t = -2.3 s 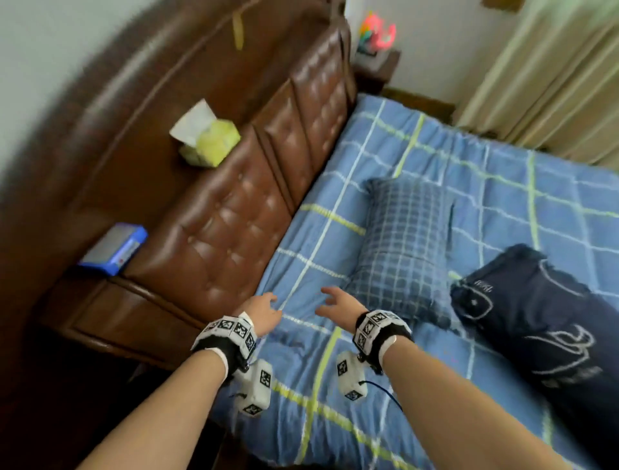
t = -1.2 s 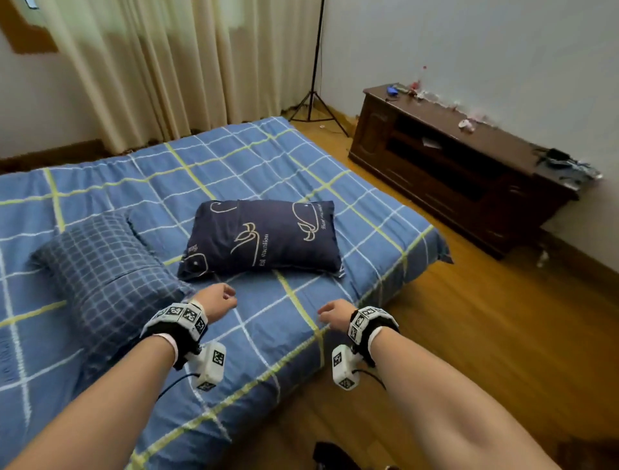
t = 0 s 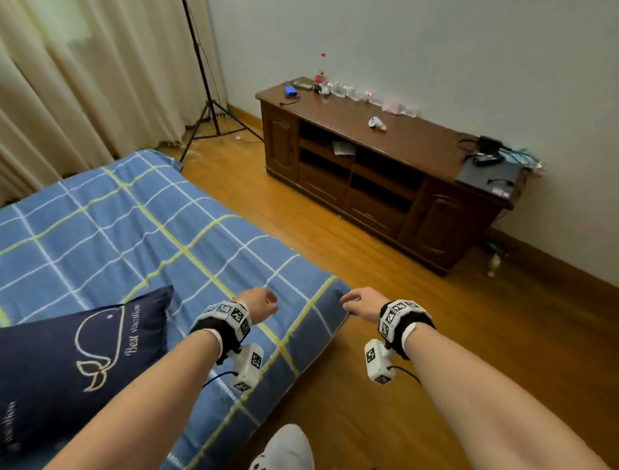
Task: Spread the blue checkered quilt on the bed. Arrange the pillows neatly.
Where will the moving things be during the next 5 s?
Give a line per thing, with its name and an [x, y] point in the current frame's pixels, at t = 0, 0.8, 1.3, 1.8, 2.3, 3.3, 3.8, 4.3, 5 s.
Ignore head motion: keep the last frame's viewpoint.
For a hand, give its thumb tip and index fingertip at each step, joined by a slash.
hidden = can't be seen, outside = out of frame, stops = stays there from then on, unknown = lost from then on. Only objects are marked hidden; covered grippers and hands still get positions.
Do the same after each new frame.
navy whale-print pillow: [63, 363] [63, 363] [63, 363] [62, 376] [87, 326] [206, 100] [166, 97] [78, 100] outside
left hand: [275, 304]/[272, 300] [273, 205]/[268, 209] [187, 308]/[169, 320] [130, 361]/[121, 387] [162, 280]/[112, 313] [207, 86]/[208, 93] [139, 57]/[131, 59] [62, 58]/[32, 48] outside
right hand: [344, 307]/[341, 304] [306, 194]/[302, 199] [209, 260]/[197, 260] [132, 329]/[137, 307] [114, 258]/[123, 261] [202, 51]/[210, 51] [154, 43]/[158, 48] [60, 48]/[60, 51] outside

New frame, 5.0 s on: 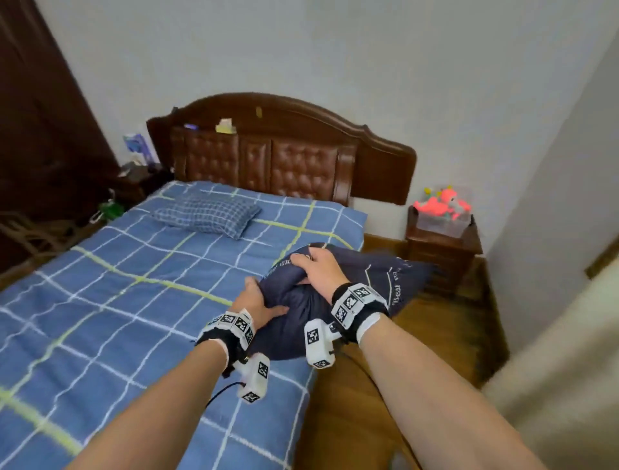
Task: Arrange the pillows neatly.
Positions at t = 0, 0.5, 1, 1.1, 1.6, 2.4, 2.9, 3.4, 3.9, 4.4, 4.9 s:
navy whale-print pillow: [324, 296] [253, 264] [252, 282] [252, 282] [252, 282] [252, 282] [252, 282] [252, 282] [252, 282] [252, 282] [271, 285]
blue checkered quilt: [155, 300] [155, 300] [155, 300] [155, 300] [155, 300] [298, 210] [290, 220] [293, 214] [291, 226] [196, 283] [196, 283]
left hand: [287, 312]/[262, 292] [307, 245]/[282, 238] [327, 188]/[318, 190] [324, 181]/[317, 184] [322, 195]/[321, 199] [334, 203]/[334, 209] [330, 208]/[325, 207] [333, 202]/[322, 200] [332, 221]/[317, 217] [299, 211]/[284, 211] [281, 258]/[262, 277]
right hand: [292, 260]/[299, 274] [314, 223]/[310, 225] [342, 177]/[342, 182] [338, 174]/[339, 178] [329, 199]/[331, 201] [344, 207]/[345, 207] [347, 213]/[349, 220] [347, 208]/[356, 210] [331, 218]/[340, 222] [319, 207]/[326, 212] [285, 237]/[291, 244]

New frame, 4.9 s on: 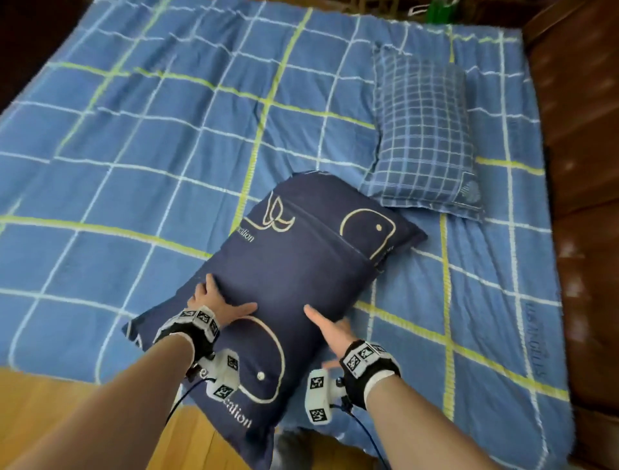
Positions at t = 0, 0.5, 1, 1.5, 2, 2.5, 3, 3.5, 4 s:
navy whale-print pillow: [280, 286] [353, 302] [366, 308] [446, 282] [566, 292] [565, 290] [495, 264] [464, 262] [426, 240]
left hand: [255, 305]/[212, 276] [324, 295]/[316, 296] [374, 283]/[324, 286] [434, 232]/[412, 247] [597, 285]/[554, 279] [600, 297]/[551, 292] [440, 214]/[401, 212] [409, 271]/[398, 264] [408, 240]/[371, 234]
right hand: [305, 306]/[327, 317] [405, 311]/[415, 314] [431, 291]/[434, 294] [527, 254]/[524, 251] outside outside [505, 237]/[498, 240] [513, 235]/[507, 241] [442, 258]/[444, 248]

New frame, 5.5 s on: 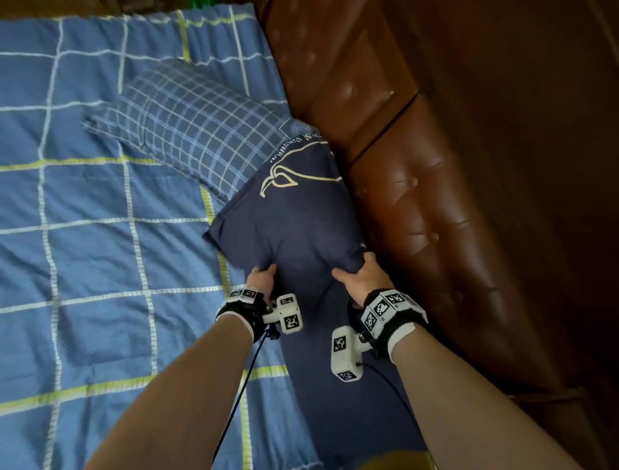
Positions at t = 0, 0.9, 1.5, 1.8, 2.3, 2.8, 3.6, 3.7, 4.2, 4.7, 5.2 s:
navy whale-print pillow: [311, 281] [295, 240] stops
blue plaid pillow: [193, 126] [193, 126] [193, 126] [193, 126] [193, 126] [193, 126] [193, 126] [193, 126] [207, 132] [241, 18] [249, 32]
left hand: [277, 259]/[271, 269] [113, 292]/[113, 284] outside outside outside [23, 18]/[37, 34] [54, 52]/[68, 53] [69, 52]/[79, 53] [186, 125]/[185, 163] outside/[192, 22] [247, 45]/[237, 70]
right hand: [327, 269]/[355, 254] [211, 288]/[259, 255] outside outside outside [111, 44]/[117, 46] [126, 61]/[144, 57] [140, 65]/[164, 59] [222, 104]/[262, 103] outside/[275, 4] [273, 74]/[307, 64]

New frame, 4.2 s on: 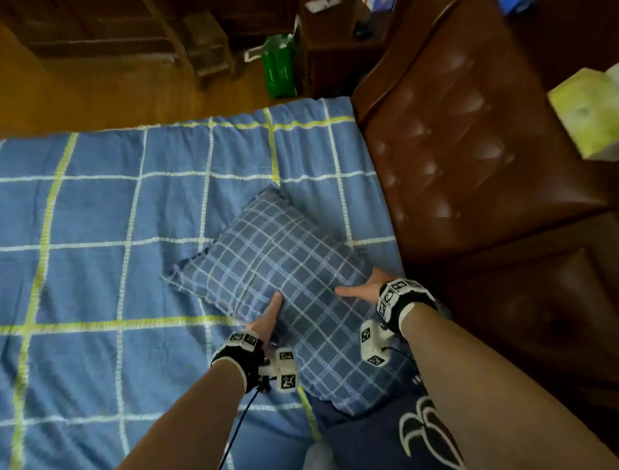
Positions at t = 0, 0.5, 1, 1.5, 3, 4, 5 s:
navy whale-print pillow: [401, 436] [401, 436] [401, 436] [401, 436] [436, 467] [422, 412] [402, 398]
blue plaid pillow: [305, 296] [375, 197] [372, 193] [376, 190] [374, 206] stops
left hand: [283, 298]/[271, 318] [347, 190]/[308, 192] [383, 234]/[354, 236] [376, 239]/[347, 234] outside outside outside
right hand: [335, 289]/[375, 263] [416, 182]/[430, 186] [409, 259]/[449, 234] [423, 249]/[461, 228] outside outside outside

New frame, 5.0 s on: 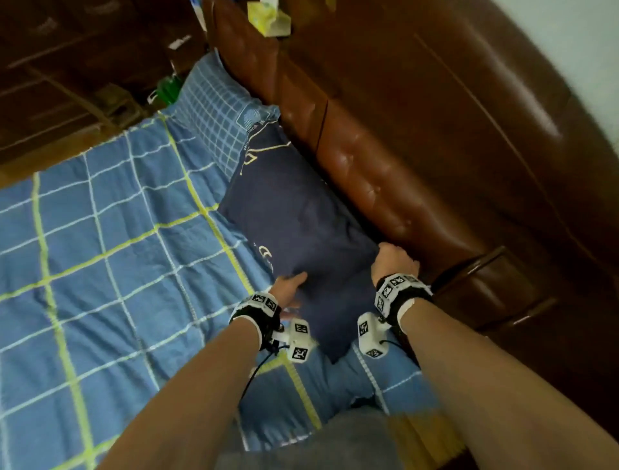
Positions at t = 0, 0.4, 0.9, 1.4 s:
navy whale-print pillow: [309, 242] [329, 234] stops
left hand: [309, 274]/[307, 280] [258, 353]/[252, 353] [316, 399]/[306, 380] [310, 406]/[289, 386]
right hand: [386, 261]/[379, 257] [333, 320]/[337, 296] [362, 379]/[388, 347] [363, 375]/[389, 348]

